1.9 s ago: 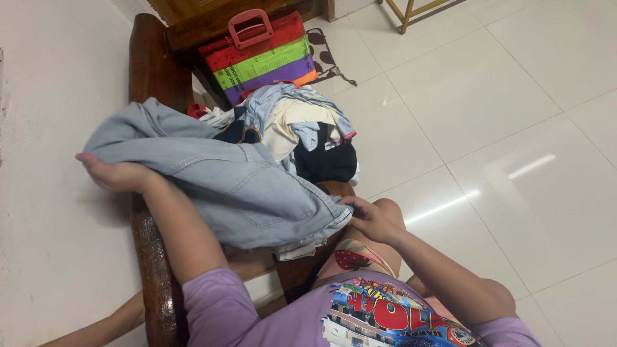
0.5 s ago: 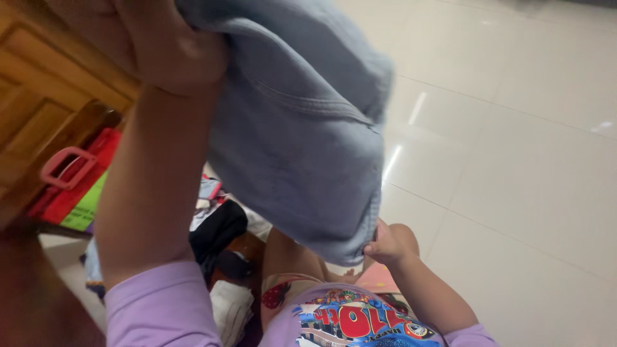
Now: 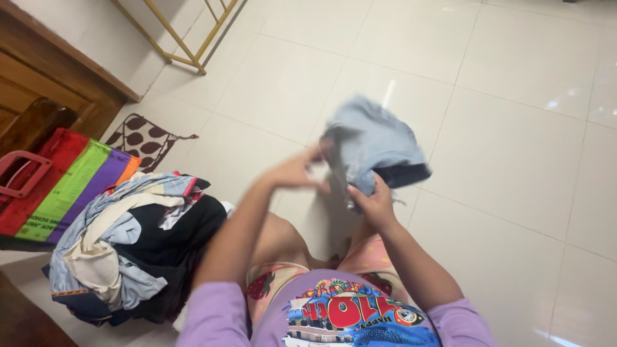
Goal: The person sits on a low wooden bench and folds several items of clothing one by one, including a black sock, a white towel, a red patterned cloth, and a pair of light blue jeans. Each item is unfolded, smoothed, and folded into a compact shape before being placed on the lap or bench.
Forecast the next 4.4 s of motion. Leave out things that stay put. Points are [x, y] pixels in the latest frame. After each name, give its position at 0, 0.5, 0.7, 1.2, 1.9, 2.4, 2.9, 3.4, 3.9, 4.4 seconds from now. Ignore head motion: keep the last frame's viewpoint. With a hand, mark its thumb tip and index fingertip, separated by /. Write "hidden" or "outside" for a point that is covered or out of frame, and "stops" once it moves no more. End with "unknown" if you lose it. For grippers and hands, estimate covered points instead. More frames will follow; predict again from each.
light blue jeans: [374, 147] [351, 187] [336, 184] [312, 186] [333, 204] [334, 201] [341, 198] [348, 226] [356, 204] [349, 214]
left hand: [325, 190]/[326, 142] [319, 195]/[321, 180] [300, 186]/[307, 173] [264, 179]/[265, 154] [277, 181]/[272, 166] [347, 219]/[345, 212] [328, 196]/[330, 209] [343, 215]/[333, 204] [318, 203]/[314, 194] [323, 198]/[326, 193]
right hand: [351, 192]/[354, 178] [339, 202]/[339, 188] [353, 198]/[352, 182] [367, 175]/[367, 172] [384, 182]/[389, 185] [382, 169]/[385, 173] [381, 167]/[380, 157] [351, 199]/[347, 194] [380, 171]/[373, 168] [373, 191]/[367, 189]

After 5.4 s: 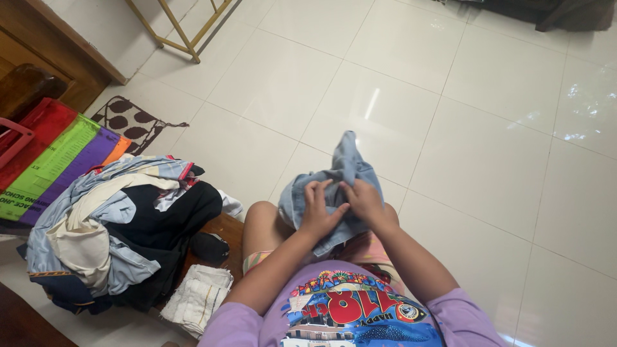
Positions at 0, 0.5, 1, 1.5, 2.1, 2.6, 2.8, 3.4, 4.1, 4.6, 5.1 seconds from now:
light blue jeans: [334, 193] [347, 194] [355, 197] [320, 193] [330, 194] [343, 179] [343, 176] [343, 195] [340, 203] stops
left hand: [346, 206]/[328, 183] [319, 207]/[308, 189] [322, 198]/[327, 186] [323, 177]/[328, 176] [325, 178]/[319, 166] [345, 194]/[331, 191] [312, 177]/[312, 172] [316, 174]/[315, 170] [333, 177]/[332, 186] [342, 187]/[329, 190] [323, 181]/[314, 170]
right hand: [344, 185]/[346, 185] [392, 157]/[376, 163] [396, 157]/[380, 161] [342, 187]/[338, 185] [344, 188]/[348, 192] [361, 163]/[355, 179] [384, 152]/[379, 171] [384, 160]/[376, 178] [358, 186]/[355, 179] [358, 186]/[361, 183] [367, 168]/[361, 175]

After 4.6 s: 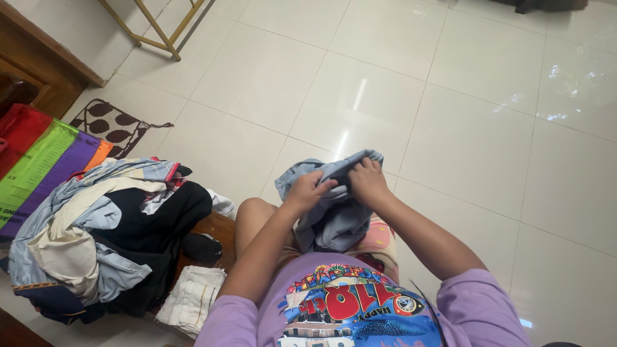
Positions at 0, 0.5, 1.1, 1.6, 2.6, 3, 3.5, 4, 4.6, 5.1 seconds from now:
light blue jeans: [334, 202] [332, 201] [344, 198] [336, 200] [340, 197] [343, 193] [331, 194] [327, 190] [318, 202] [324, 208]
left hand: [333, 182]/[320, 186] [313, 177]/[304, 167] [337, 194]/[333, 189] [331, 194]/[328, 191] [336, 194]/[325, 180] [313, 188]/[317, 182] [309, 179]/[310, 175] [294, 166]/[287, 158] [314, 201]/[310, 188] [313, 206]/[310, 205]
right hand: [350, 181]/[352, 177] [357, 162]/[352, 169] [375, 164]/[370, 168] [358, 189]/[356, 183] [359, 167]/[356, 169] [386, 157]/[380, 157] [341, 189]/[348, 179] [349, 188]/[351, 183] [333, 211]/[329, 206] [347, 196]/[346, 192]

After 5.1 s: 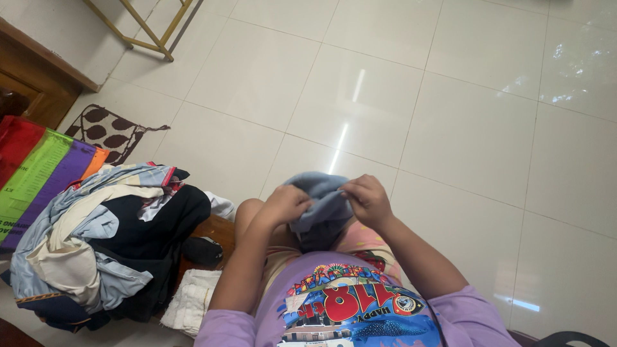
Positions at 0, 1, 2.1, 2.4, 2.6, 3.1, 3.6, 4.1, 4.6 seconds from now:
light blue jeans: [322, 206] [325, 186] [328, 208] [336, 199] [339, 197] [331, 189] [332, 196] [330, 191] [341, 194]
left hand: [311, 204]/[308, 203] [294, 177]/[295, 177] [325, 181]/[320, 179] [337, 190]/[320, 177] [331, 187]/[322, 178] [309, 178]/[304, 176] [325, 191]/[317, 185] [297, 173]/[293, 170] [336, 190]/[331, 178]
right hand: [344, 194]/[342, 190] [368, 163]/[366, 163] [337, 191]/[341, 180] [352, 163]/[348, 166] [364, 159]/[357, 165] [370, 174]/[362, 163] [355, 185]/[352, 174] [364, 169]/[362, 167] [362, 169]/[360, 167]

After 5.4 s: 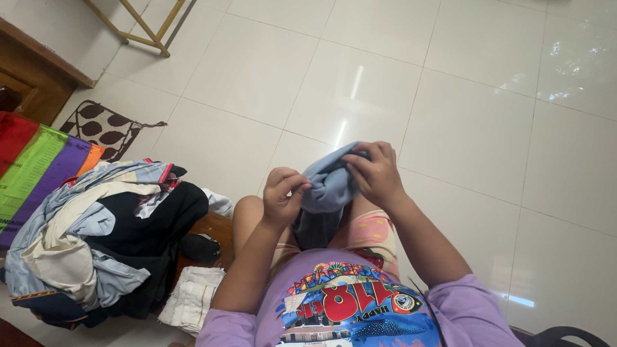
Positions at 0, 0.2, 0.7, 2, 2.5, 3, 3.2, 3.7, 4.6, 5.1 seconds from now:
light blue jeans: [328, 190] [327, 193] [326, 192] [325, 196] [327, 203] [327, 205] [328, 202] [325, 212] [327, 208] [317, 200]
left hand: [311, 184]/[306, 180] [314, 186]/[309, 182] [294, 171]/[290, 166] [319, 191]/[312, 188] [319, 194]/[314, 190] [317, 194]/[313, 190] [314, 189]/[309, 186] [323, 201]/[324, 195] [319, 196]/[318, 194] [295, 182]/[295, 180]
right hand: [349, 166]/[344, 157] [346, 177]/[347, 167] [362, 168]/[360, 165] [346, 192]/[344, 178] [354, 188]/[353, 184] [360, 189]/[356, 186] [358, 189]/[355, 187] [335, 205]/[332, 196] [341, 213]/[339, 196] [348, 195]/[343, 187]

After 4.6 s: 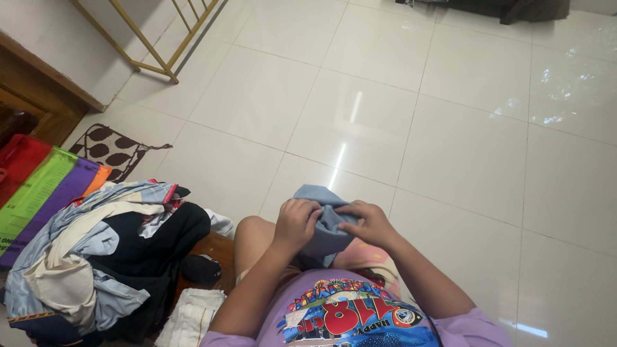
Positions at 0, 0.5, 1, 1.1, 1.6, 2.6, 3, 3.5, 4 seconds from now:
light blue jeans: [326, 224] [316, 215] [311, 217] [313, 222] [328, 218] [318, 213] [328, 205] [316, 184] [320, 189]
left hand: [318, 211]/[317, 210] [294, 197]/[294, 196] [278, 185]/[280, 182] [290, 190]/[291, 189] [327, 216]/[308, 199] [295, 189]/[293, 173] [318, 186]/[316, 155] [277, 140]/[287, 123] [260, 150]/[269, 136]
right hand: [340, 228]/[338, 212] [347, 210]/[341, 202] [354, 204]/[348, 188] [345, 213]/[342, 191] [343, 201]/[341, 200] [340, 199]/[351, 184] [349, 156]/[342, 153] [363, 134]/[360, 122] [396, 122]/[382, 113]

